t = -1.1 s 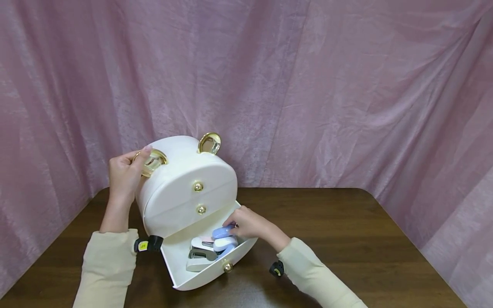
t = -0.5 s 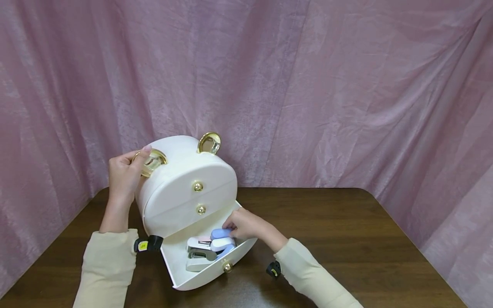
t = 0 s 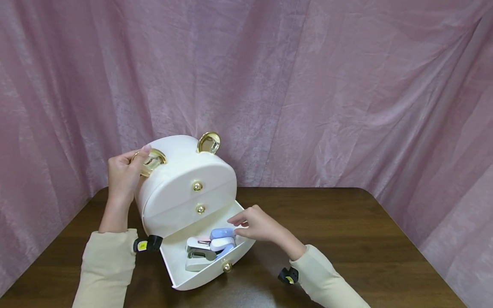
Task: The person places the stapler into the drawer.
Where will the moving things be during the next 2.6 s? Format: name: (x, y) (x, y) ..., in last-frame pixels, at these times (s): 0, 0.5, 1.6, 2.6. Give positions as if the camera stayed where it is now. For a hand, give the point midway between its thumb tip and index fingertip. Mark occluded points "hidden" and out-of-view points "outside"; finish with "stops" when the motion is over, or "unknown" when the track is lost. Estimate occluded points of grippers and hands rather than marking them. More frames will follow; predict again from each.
blue and white stapler: (222, 239) (222, 239) (222, 239) (209, 221)
white drawer with gold knob: (211, 253) (211, 253) (211, 253) (202, 235)
right hand: (229, 226) (239, 240) (230, 273) (213, 247)

